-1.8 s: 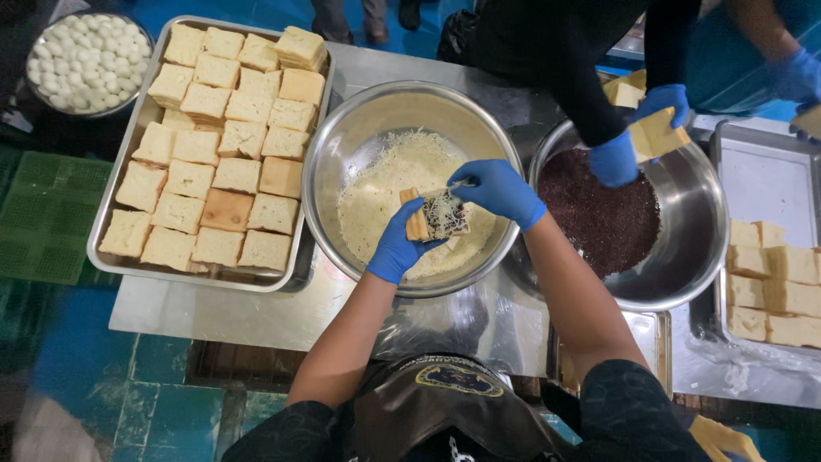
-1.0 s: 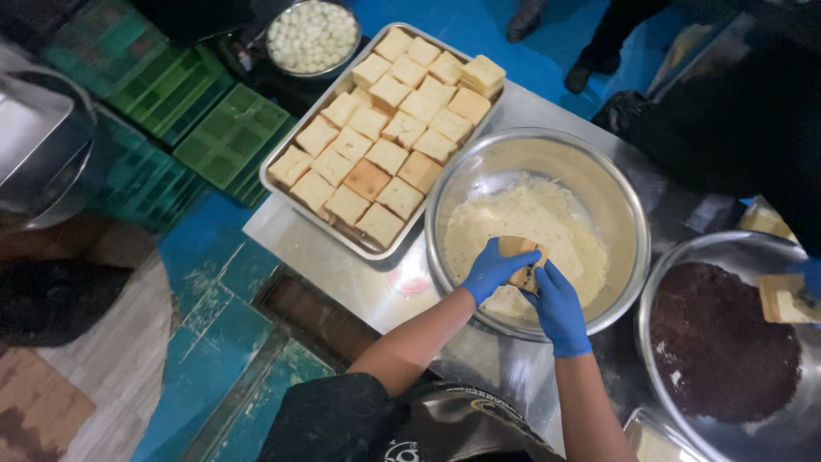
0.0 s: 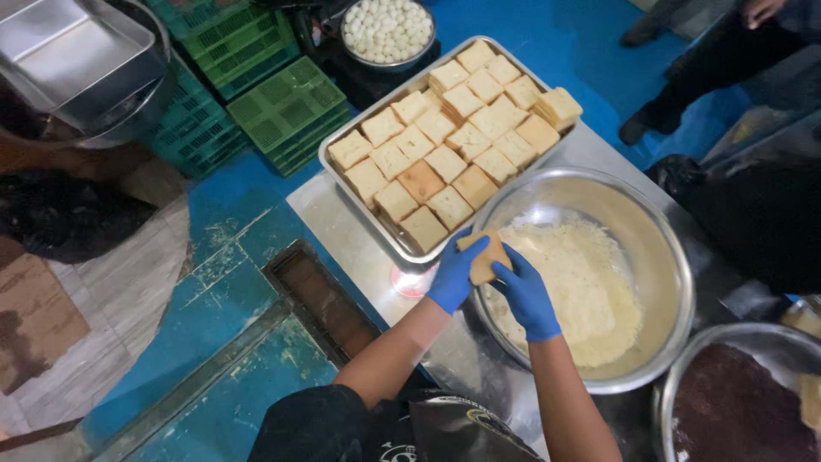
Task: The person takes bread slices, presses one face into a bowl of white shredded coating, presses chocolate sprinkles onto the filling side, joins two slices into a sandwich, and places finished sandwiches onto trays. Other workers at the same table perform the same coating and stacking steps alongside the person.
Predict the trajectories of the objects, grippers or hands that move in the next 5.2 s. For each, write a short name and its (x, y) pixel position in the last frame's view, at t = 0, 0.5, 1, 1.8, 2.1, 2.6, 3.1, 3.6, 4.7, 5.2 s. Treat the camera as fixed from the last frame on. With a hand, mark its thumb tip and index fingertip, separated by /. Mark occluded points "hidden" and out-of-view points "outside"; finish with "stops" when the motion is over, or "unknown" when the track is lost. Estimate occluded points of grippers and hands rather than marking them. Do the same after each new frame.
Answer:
bread sandwich with browned crust top: (484, 257) (373, 163) (366, 166) (353, 178) stops
pale buttered bread sandwich: hidden hidden hidden hidden outside outside outside outside (697, 420) (733, 441)
left hand: (481, 241)/(471, 228) (318, 231)/(317, 219) (299, 235)/(305, 225) (372, 195)/(375, 186) (466, 254)/(465, 260) (595, 379)/(589, 385) outside (648, 457)/(649, 402) (655, 388)/(666, 379) (707, 413)/(703, 399)
right hand: (498, 267)/(500, 248) (379, 157)/(385, 146) (369, 158)/(374, 151) (464, 239)/(466, 230) (551, 410)/(550, 402) outside outside outside outside/(680, 454) outside

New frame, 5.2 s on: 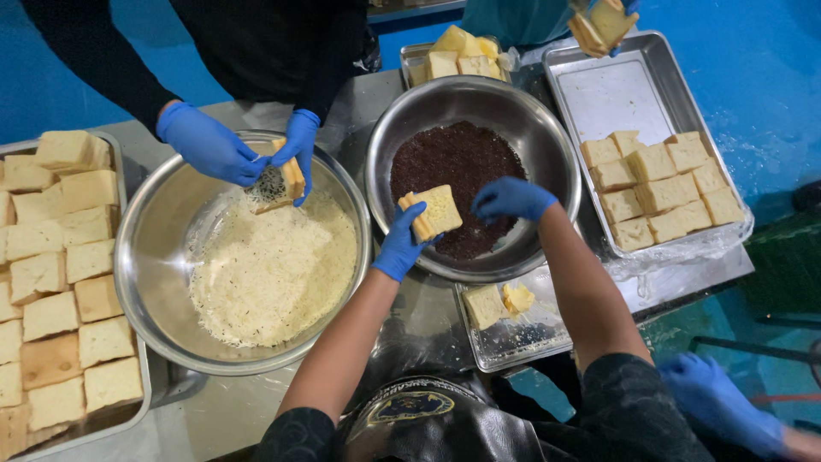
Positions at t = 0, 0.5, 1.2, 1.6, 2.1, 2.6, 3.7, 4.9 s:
pale buttered bread sandwich: (431, 213) (443, 215) (442, 210) (442, 207) (386, 217) (244, 249) (196, 295) (232, 297)
left hand: (419, 207)/(417, 195) (430, 199)/(442, 197) (431, 197)/(434, 190) (431, 195)/(437, 191) (369, 205)/(383, 197) (237, 236)/(258, 220) (200, 282)/(223, 261) (237, 277)/(247, 263)
right hand: (480, 215)/(473, 212) (457, 197)/(447, 191) (455, 186)/(447, 183) (464, 194)/(455, 192) (454, 205)/(453, 184) (302, 322)/(287, 300) (307, 302)/(298, 290) (254, 277)/(247, 268)

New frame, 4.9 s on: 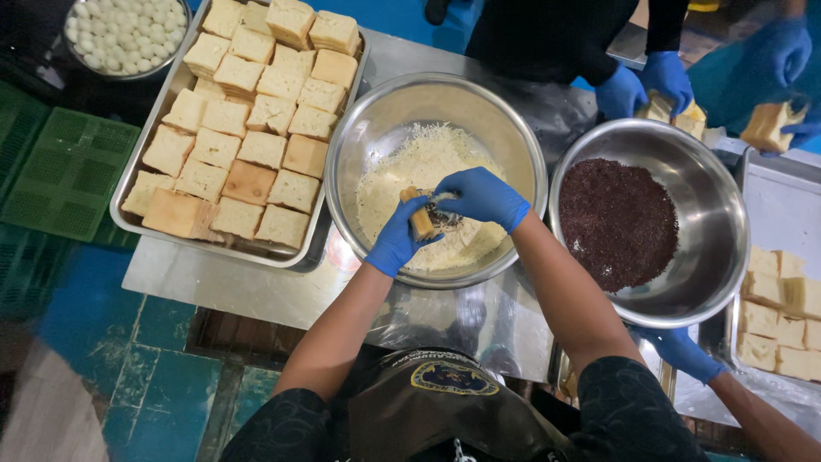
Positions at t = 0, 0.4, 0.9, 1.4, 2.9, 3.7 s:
pale buttered bread sandwich: (430, 214) (433, 214) (432, 213) (428, 214) (213, 210) (232, 221)
left hand: (421, 201)/(423, 194) (421, 199)/(430, 196) (421, 199)/(427, 193) (414, 203)/(423, 199) (230, 215)/(232, 213) (375, 216)/(365, 193)
right hand: (444, 208)/(439, 198) (449, 206)/(439, 198) (453, 208)/(445, 202) (464, 183)/(458, 171) (238, 203)/(243, 190) (515, 331)/(520, 331)

